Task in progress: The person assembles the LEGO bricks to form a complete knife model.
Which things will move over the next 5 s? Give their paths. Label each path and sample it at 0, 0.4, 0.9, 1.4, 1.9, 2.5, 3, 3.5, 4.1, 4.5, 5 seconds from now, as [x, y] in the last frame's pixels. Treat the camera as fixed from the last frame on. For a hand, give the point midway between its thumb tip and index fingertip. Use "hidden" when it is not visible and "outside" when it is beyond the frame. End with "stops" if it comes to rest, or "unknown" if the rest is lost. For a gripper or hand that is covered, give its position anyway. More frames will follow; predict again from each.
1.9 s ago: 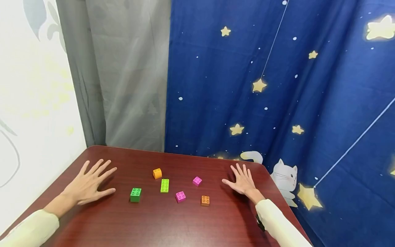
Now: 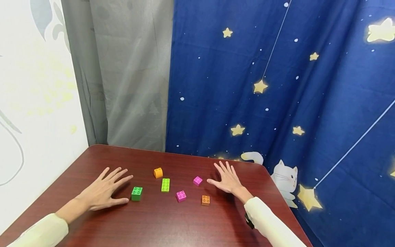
left hand: [126, 189] [128, 189] [130, 191] [132, 193] stops
right hand: [208, 173] [204, 171] [197, 173] [189, 175] [182, 177] [174, 180] [170, 181] [165, 182] [161, 185] stops

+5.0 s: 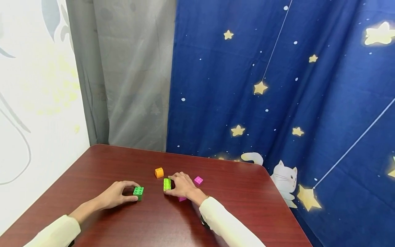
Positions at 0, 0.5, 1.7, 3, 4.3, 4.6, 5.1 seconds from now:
dark green square brick: [139, 193] [139, 193] [144, 193] [153, 193] [153, 197] stops
lime green long brick: [167, 185] [168, 183] [170, 185] [166, 184] [155, 190] stops
left hand: [136, 194] [135, 195] [140, 195] [150, 195] stops
right hand: [163, 185] [162, 184] [165, 185] [160, 186] [149, 191] stops

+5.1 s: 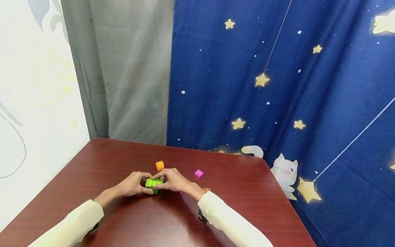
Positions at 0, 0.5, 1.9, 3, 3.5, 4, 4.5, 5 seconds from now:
pink square brick: [181, 192] [181, 192] [181, 192] [181, 192] [181, 192] [183, 189] [183, 189] [181, 182]
right hand: [149, 184] [149, 184] [149, 185] [162, 181] [174, 182] [177, 188] [177, 190] [176, 184]

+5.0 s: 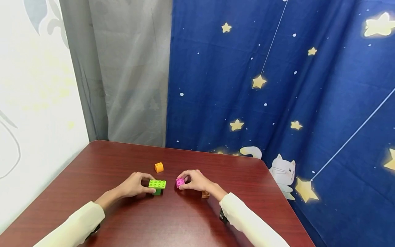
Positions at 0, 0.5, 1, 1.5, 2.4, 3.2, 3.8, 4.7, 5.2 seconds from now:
pink square brick: [180, 183] [179, 177] [175, 173] [168, 176] [159, 180] stops
right hand: [175, 185] [173, 179] [169, 175] [162, 178] [153, 182] stops

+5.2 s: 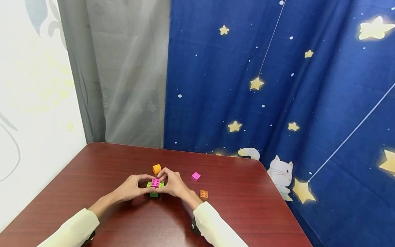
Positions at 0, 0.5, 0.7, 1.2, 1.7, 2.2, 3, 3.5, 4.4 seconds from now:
dark orange square brick: [204, 195] [204, 195] [204, 195] [204, 195] [204, 195] [204, 195] [204, 195] [200, 189] [174, 174]
right hand: [151, 185] [151, 185] [154, 184] [168, 182] [184, 182] [195, 185] [198, 196] [193, 190] [166, 176]

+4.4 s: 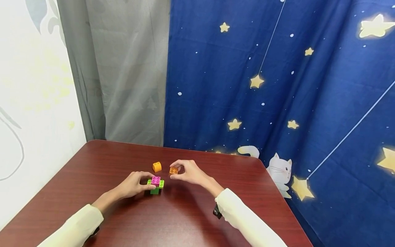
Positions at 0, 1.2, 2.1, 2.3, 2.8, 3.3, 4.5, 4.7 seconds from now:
dark orange square brick: [174, 171] [157, 170] [156, 174] [156, 175] [156, 176] stops
right hand: [166, 173] [150, 173] [148, 177] [149, 177] [150, 179] stops

